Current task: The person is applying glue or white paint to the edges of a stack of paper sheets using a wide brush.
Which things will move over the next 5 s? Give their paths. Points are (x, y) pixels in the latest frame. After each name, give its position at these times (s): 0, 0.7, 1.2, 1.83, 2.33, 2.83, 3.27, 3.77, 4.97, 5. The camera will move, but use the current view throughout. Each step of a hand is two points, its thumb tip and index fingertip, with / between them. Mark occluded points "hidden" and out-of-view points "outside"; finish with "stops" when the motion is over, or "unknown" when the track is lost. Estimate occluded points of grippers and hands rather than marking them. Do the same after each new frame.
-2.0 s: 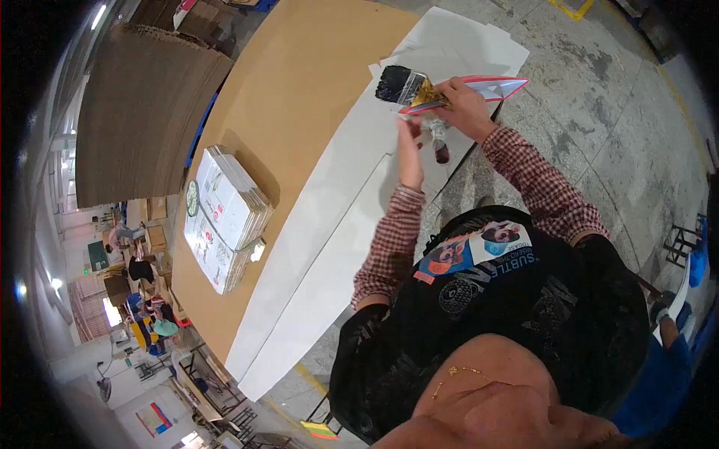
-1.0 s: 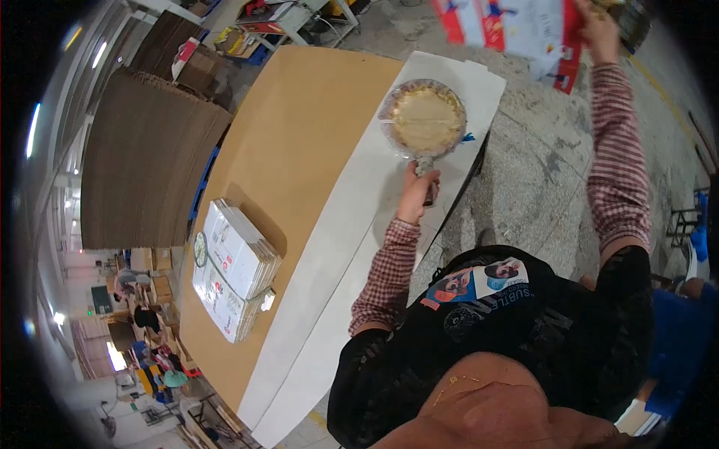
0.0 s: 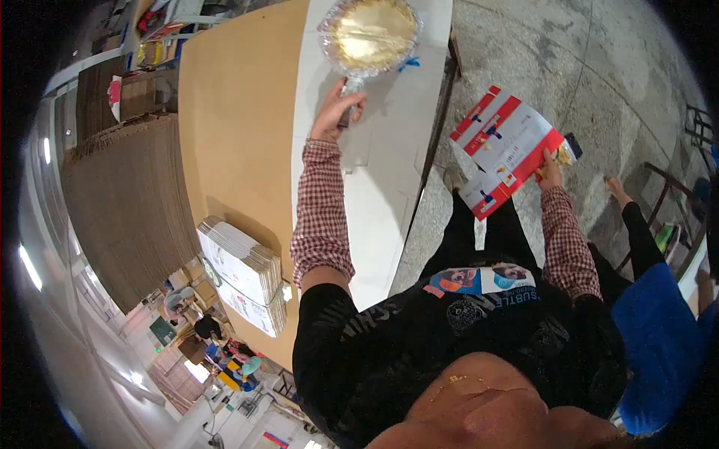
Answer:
wide paint brush with yellow and red handle: (561, 156) (494, 130) (502, 115) (571, 174) (558, 197) (551, 196) (548, 198) (544, 195) (523, 160) (527, 161)
red and white printed cardboard sheet: (504, 148) (453, 141) (470, 104) (471, 126) (471, 126) (489, 119) (502, 109) (517, 119) hidden hidden
left hand: (364, 94)/(350, 79) (323, 155)/(334, 146) (488, 173)/(489, 166) (480, 212)/(473, 203) (493, 177)/(469, 180) (480, 173)/(470, 167) (494, 143)/(473, 154) (503, 157)/(498, 158) (529, 168)/(561, 163) (533, 168)/(568, 162)
right hand: (543, 148)/(542, 148) (475, 128)/(477, 134) (492, 127)/(486, 132) (554, 175)/(549, 174) (546, 198)/(540, 198) (541, 200)/(535, 200) (540, 201)/(533, 201) (538, 199)/(532, 199) (540, 205)/(540, 180) (547, 198)/(545, 177)

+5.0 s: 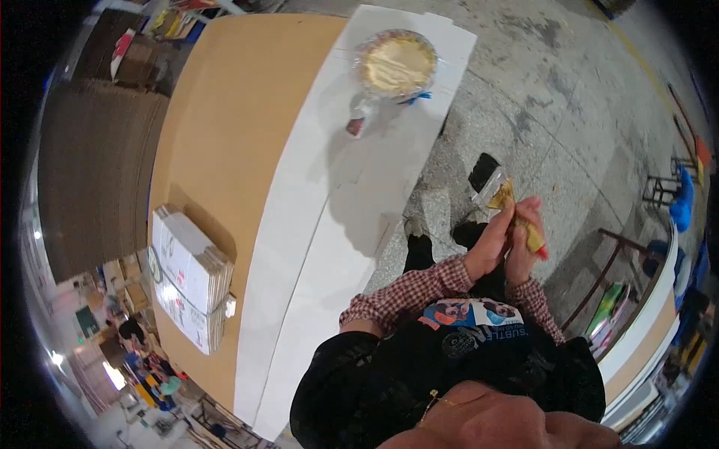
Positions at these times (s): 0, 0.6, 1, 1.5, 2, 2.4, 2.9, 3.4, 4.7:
wide paint brush with yellow and red handle: (501, 195) (401, 40) (390, 49) (393, 53) (394, 41) (393, 34) (392, 40) (483, 54) (465, 128)
left hand: (507, 201)/(535, 200) (434, 246)/(444, 236) (425, 249)/(424, 241) (423, 248)/(422, 240) (419, 228)/(413, 220) (443, 171)/(418, 138) (435, 153)/(407, 125) (424, 148)/(411, 121) (408, 144)/(403, 126)
right hand: (517, 227)/(515, 210) (395, 26)/(399, 23) (379, 41)/(385, 37) (378, 44)/(384, 37) (379, 30)/(388, 23) (383, 9)/(391, 12) (380, 25)/(389, 20) (514, 29)/(504, 30) (481, 124)/(477, 130)

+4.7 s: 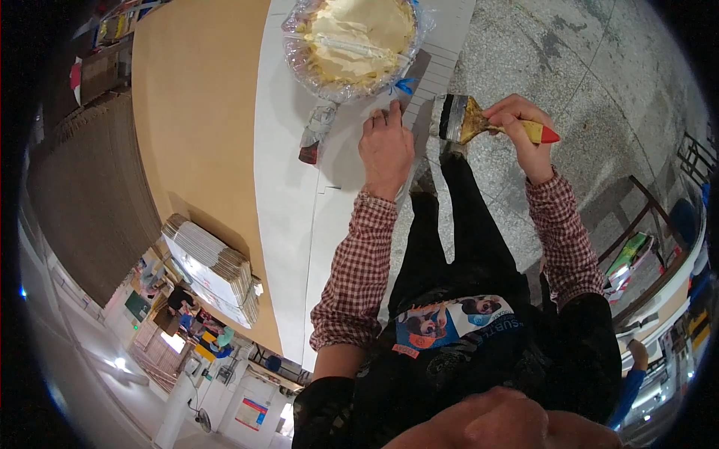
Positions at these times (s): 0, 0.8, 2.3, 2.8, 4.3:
wide paint brush with yellow and red handle: (477, 121) (472, 128) (480, 95) (483, 80) (490, 62)
left hand: (401, 128)/(393, 102) (402, 128)/(394, 103) (405, 130)/(395, 103) (404, 131)/(394, 104) (395, 197)/(366, 174)
right hand: (501, 118)/(494, 125) (495, 121)/(489, 127) (499, 88)/(496, 92) (510, 70)/(502, 76) (513, 65)/(506, 67)

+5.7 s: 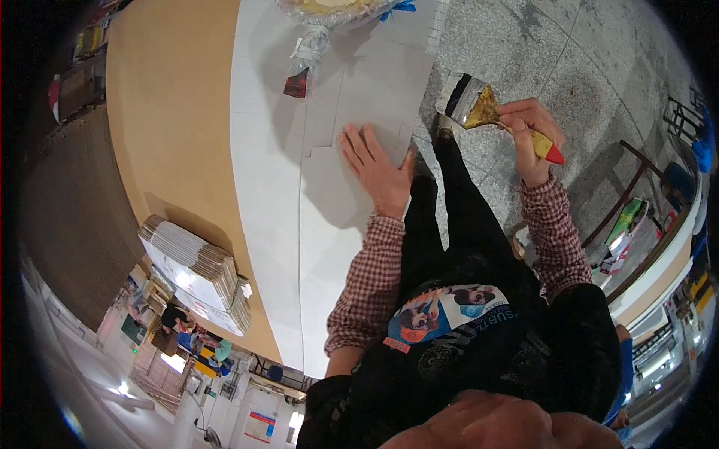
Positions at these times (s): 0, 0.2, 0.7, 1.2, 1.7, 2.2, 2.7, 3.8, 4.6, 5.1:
wide paint brush with yellow and red handle: (485, 108) (489, 105) (460, 103) (469, 140) (462, 131) (448, 143) (461, 171) (450, 186) (445, 150) (436, 175)
left hand: (412, 150)/(370, 127) (403, 172)/(362, 149) (379, 182)/(357, 154) (396, 177)/(362, 151) (377, 206)/(350, 177) (376, 206)/(354, 175) (383, 213)/(347, 195) (384, 217)/(348, 197) unknown
right hand: (515, 115)/(508, 119) (511, 114)/(506, 116) (481, 113)/(476, 114) (491, 150)/(484, 149) (481, 141)/(477, 140) (466, 153)/(463, 150) (479, 180)/(475, 179) (471, 195)/(466, 189) (472, 143)/(469, 147) (460, 159)/(458, 165)

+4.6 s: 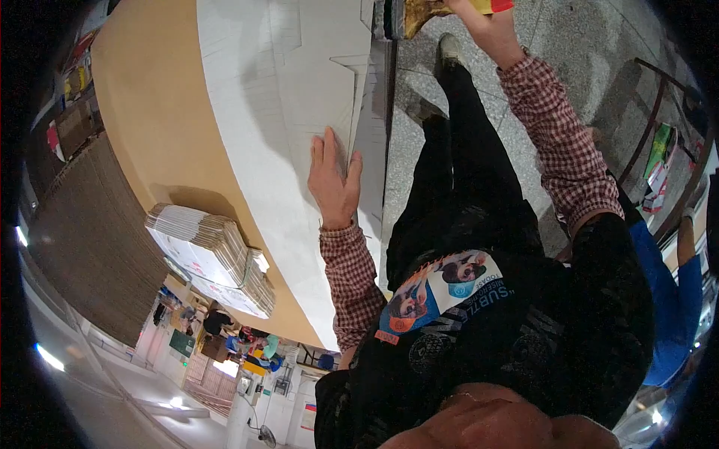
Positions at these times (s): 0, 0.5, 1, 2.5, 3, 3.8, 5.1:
wide paint brush with yellow and red handle: (418, 13) (418, 44) (423, 26) (415, 72) (450, 94) (417, 107) (411, 136)
right hand: outside/(445, 4) (438, 17)/(442, 28) (446, 6)/(450, 17) (438, 69)/(438, 69) (473, 95)/(471, 95) (436, 105)/(435, 105) (427, 139)/(430, 136)

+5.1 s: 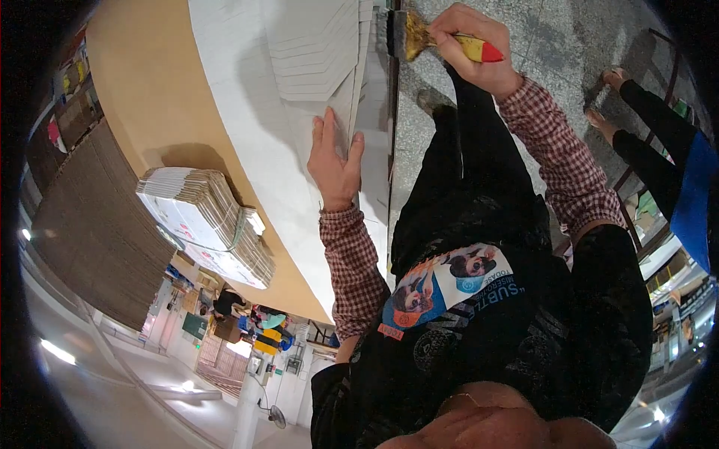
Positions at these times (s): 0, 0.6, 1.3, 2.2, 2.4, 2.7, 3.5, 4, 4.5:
wide paint brush with yellow and red handle: (418, 36) (445, 67) (425, 81) (434, 105) (418, 100) (415, 110) (439, 128) (414, 130) (425, 161)
left hand: (360, 135)/(330, 110) (395, 129)/(340, 117) (365, 159)/(334, 133) (373, 176)/(336, 155) (367, 179)/(338, 157) (368, 176)/(338, 154) (383, 183)/(338, 178) (366, 197)/(341, 179) (377, 188)/(342, 173)
right hand: (438, 38)/(442, 35) (473, 68)/(469, 70) (443, 81)/(442, 80) (455, 112)/(454, 109) (438, 105)/(436, 105) (435, 116)/(435, 113) (458, 131)/(459, 126) (432, 135)/(433, 132) (441, 162)/(440, 162)

